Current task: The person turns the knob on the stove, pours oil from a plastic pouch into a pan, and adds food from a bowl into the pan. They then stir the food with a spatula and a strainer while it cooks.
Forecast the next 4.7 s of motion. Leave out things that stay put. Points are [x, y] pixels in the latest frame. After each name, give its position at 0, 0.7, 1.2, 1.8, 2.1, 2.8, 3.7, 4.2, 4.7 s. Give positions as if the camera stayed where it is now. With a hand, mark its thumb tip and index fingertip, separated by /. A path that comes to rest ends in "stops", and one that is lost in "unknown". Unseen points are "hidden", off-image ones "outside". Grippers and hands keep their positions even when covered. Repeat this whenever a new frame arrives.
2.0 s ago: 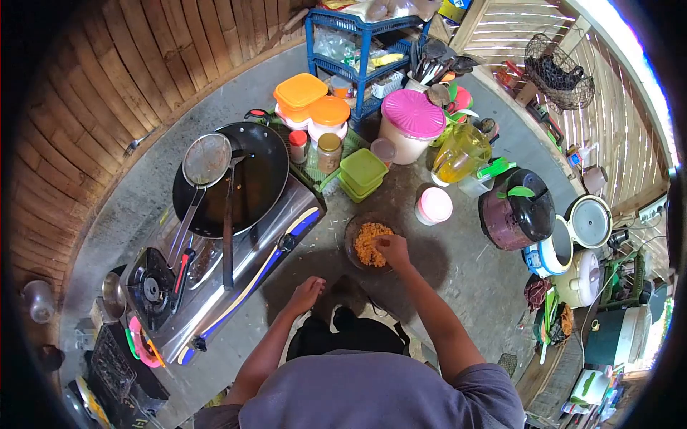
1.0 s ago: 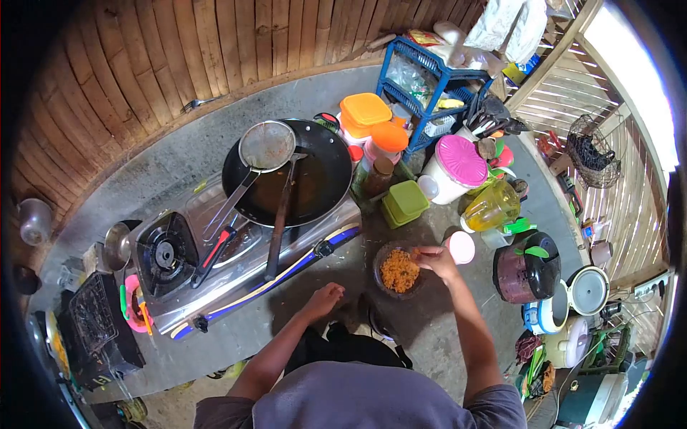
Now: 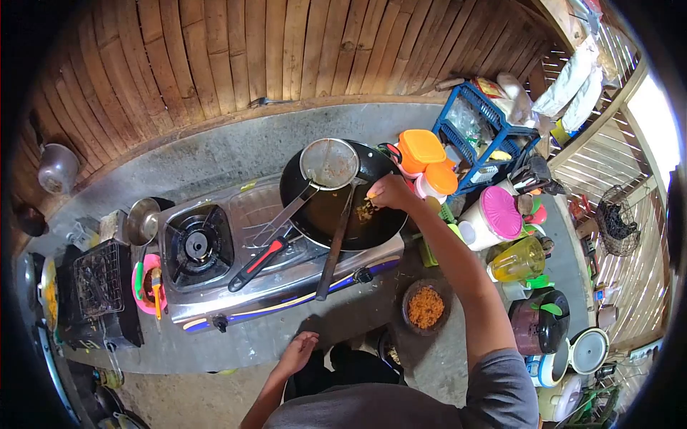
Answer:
metal mesh strainer: [321, 175] [321, 175] [321, 175] [320, 176] [321, 175] [317, 171] [315, 162] [306, 169] [305, 173]
metal spatula with dark wooden handle: [340, 233] [340, 233] [340, 233] [340, 233] [340, 233] [388, 223] [418, 233] [381, 208] [392, 191]
pinch of orange food pieces: [366, 207] [366, 215] [366, 215] [366, 215] [366, 215] [366, 215] [359, 217] [352, 205] [354, 206]
left hand: [314, 340]/[317, 337] [328, 347]/[329, 356] [275, 236]/[260, 227] [265, 226]/[258, 239] [268, 221]/[265, 239] [264, 208]/[263, 226] [258, 256]/[269, 271] [250, 272]/[263, 287] [253, 277]/[266, 290]
right hand: [372, 201]/[372, 194] [383, 188]/[380, 188] [394, 201]/[393, 188] [332, 317]/[336, 274] [322, 311]/[331, 271] [406, 274]/[412, 248] [462, 273]/[463, 253] [416, 246]/[420, 228] [422, 222]/[426, 209]

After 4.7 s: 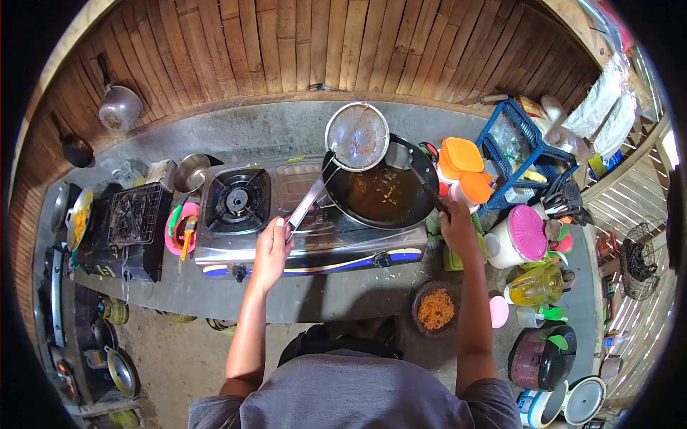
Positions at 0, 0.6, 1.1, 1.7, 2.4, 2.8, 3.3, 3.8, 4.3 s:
metal spatula with dark wooden handle: [424, 186] [404, 196] [417, 211] [416, 229] [408, 195] [403, 189] [414, 218] [444, 235] [412, 210]
right hand: [444, 214]/[450, 203] [431, 209]/[432, 211] [455, 250]/[458, 236] [450, 274]/[450, 252] [428, 234]/[431, 214] [427, 229]/[428, 208] [446, 262]/[444, 240] [480, 281]/[476, 255] [442, 251]/[442, 230]

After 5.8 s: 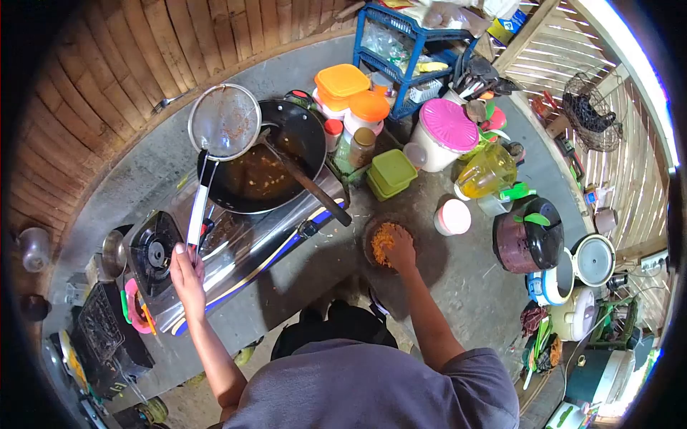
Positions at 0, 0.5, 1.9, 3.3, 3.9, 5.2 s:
metal mesh strainer: [220, 139] [217, 139] [162, 160] [163, 152] [172, 146] [165, 160]
metal spatula with dark wooden handle: [302, 178] [302, 178] [302, 178] [282, 167] [318, 182] [285, 154]
pinch of orange food pieces: hidden [390, 240] [260, 162] hidden hidden hidden
left hand: [179, 245]/[190, 259] [179, 246]/[192, 258] [155, 273]/[172, 284] [150, 262]/[165, 273] [151, 257]/[167, 271] [150, 282]/[167, 290]
right hand: [386, 245]/[392, 229] [389, 238]/[390, 232] [260, 157]/[257, 154] [310, 208]/[310, 185] [362, 213]/[360, 187] [311, 184]/[302, 160]

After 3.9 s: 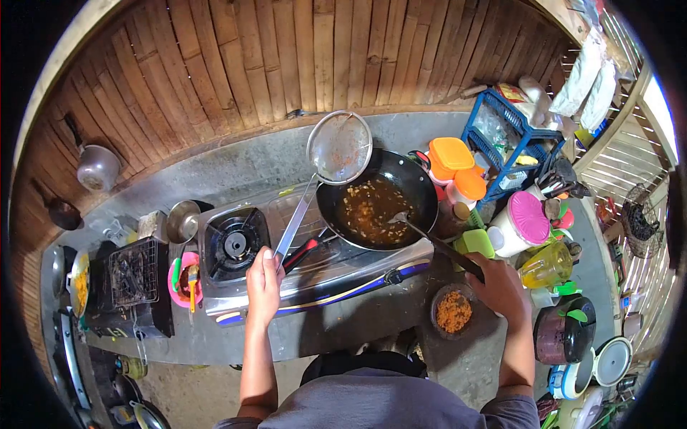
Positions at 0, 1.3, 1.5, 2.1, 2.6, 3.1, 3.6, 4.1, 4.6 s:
metal mesh strainer: [331, 162] [320, 171] [328, 168] [353, 166] [327, 169] [322, 176] [329, 174] [354, 179] [335, 175]
metal spatula with dark wooden handle: [436, 241] [409, 207] [408, 220] [433, 264] [416, 250] [391, 211] [431, 222] [454, 250] [408, 236]
left hand: [268, 250]/[277, 268] [257, 271]/[268, 285] [263, 264]/[273, 281] [283, 254]/[291, 270] [269, 262]/[279, 276] [267, 269]/[277, 278] [275, 268]/[284, 280] [295, 267]/[304, 277] [280, 269]/[291, 281]
right hand: [472, 277]/[474, 256] [431, 241]/[430, 219] [439, 261]/[437, 239] [464, 307]/[461, 281] [447, 292]/[445, 266] [422, 244]/[418, 226] [460, 257]/[457, 237] [491, 288]/[485, 264] [447, 271]/[441, 251]

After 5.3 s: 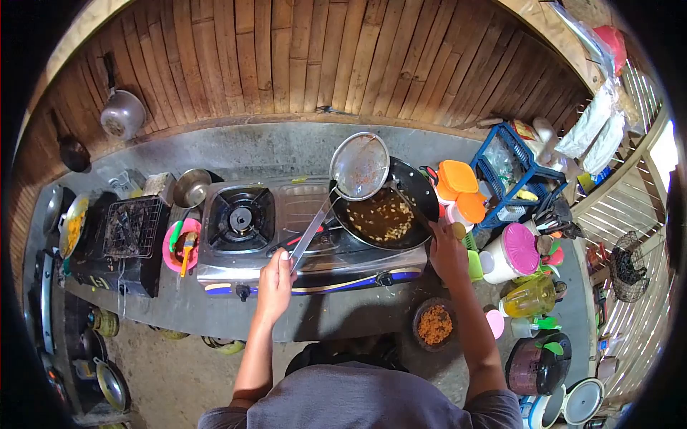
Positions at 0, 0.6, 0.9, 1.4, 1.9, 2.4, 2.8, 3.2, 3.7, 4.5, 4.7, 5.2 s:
metal mesh strainer: [350, 180] [365, 180] [358, 179] [347, 175] [344, 171] [344, 173] [345, 171] [350, 168] [351, 169] [349, 162] [348, 164] [343, 168]
metal spatula with dark wooden handle: [414, 210] [448, 254] [453, 257] [403, 225] [425, 191] [422, 205] [410, 214] [412, 232] [454, 255] [412, 209] [407, 204] [408, 236]
left hand: [285, 253]/[292, 265] [298, 244]/[303, 256] [291, 246]/[296, 260] [280, 246]/[288, 257] [277, 248]/[285, 257] [278, 254]/[287, 265] [278, 251]/[285, 264] [281, 245]/[288, 258] [285, 239]/[290, 254] [281, 237]/[286, 254] [282, 238]/[287, 254] [280, 235]/[285, 249]
right hand: [436, 241]/[435, 222] [477, 287]/[473, 267] [487, 293]/[480, 273] [434, 261]/[429, 242] [446, 223]/[445, 210] [449, 221]/[446, 217] [442, 228]/[437, 226] [453, 255]/[449, 241] [489, 284]/[492, 270] [430, 242]/[428, 219] [427, 235]/[426, 214] [440, 272]/[434, 250]

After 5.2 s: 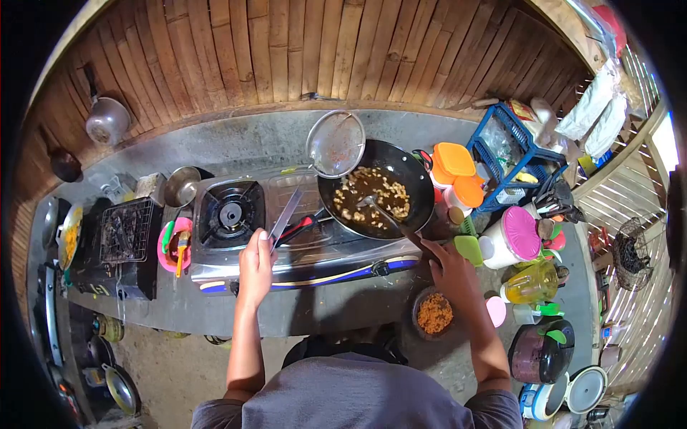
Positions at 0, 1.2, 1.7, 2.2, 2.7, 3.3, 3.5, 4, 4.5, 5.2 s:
metal spatula with dark wooden handle: [400, 226] [419, 196] [400, 206] [432, 243] [449, 246] [414, 205] [409, 188] [404, 212] [398, 227] [427, 251]
right hand: [436, 263]/[429, 240] [439, 232]/[439, 208] [428, 245]/[423, 222] [465, 281]/[460, 255] [485, 285]/[481, 259] [440, 238]/[438, 219] [434, 224]/[434, 208] [429, 226]/[425, 220] [438, 251]/[430, 240] [463, 292]/[460, 266]

